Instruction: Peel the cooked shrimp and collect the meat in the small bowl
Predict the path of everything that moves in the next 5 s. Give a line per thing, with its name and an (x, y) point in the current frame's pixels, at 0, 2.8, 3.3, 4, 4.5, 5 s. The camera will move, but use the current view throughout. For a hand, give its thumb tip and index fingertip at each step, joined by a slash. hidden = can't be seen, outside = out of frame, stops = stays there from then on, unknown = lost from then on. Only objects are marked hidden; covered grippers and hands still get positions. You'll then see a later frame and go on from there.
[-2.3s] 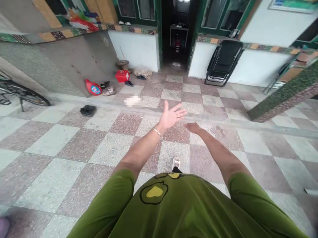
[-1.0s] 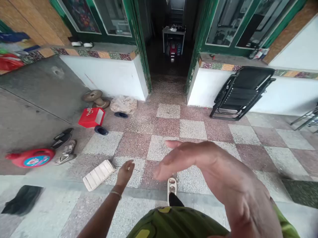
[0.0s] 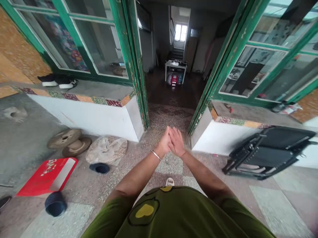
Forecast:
right hand: (172, 137)/(171, 127) (196, 76)/(195, 77) unknown

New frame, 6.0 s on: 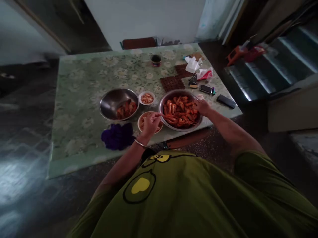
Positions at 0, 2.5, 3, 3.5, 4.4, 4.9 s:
handful of cooked shrimp: hidden (165, 107) (119, 98) hidden hidden hidden
left hand: (159, 118)/(161, 116) (170, 108)/(167, 106) (131, 98)/(125, 97) (125, 104)/(119, 102) (163, 106)/(162, 104) (159, 97)/(161, 100)
right hand: (195, 108)/(193, 108) (176, 106)/(173, 105) (171, 98)/(171, 100) unknown

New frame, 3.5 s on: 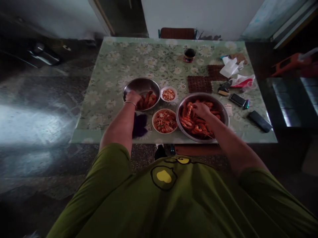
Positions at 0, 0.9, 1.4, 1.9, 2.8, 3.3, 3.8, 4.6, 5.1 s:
handful of cooked shrimp: hidden (180, 105) (180, 104) (187, 103) (189, 104) (169, 93) hidden hidden hidden
left hand: (145, 95)/(141, 92) (183, 108)/(183, 105) (181, 97)/(183, 101) (189, 99)/(188, 100) (192, 99)/(190, 100) (171, 96)/(168, 91) (148, 92)/(145, 91) (189, 109)/(191, 102) (183, 105)/(182, 104)

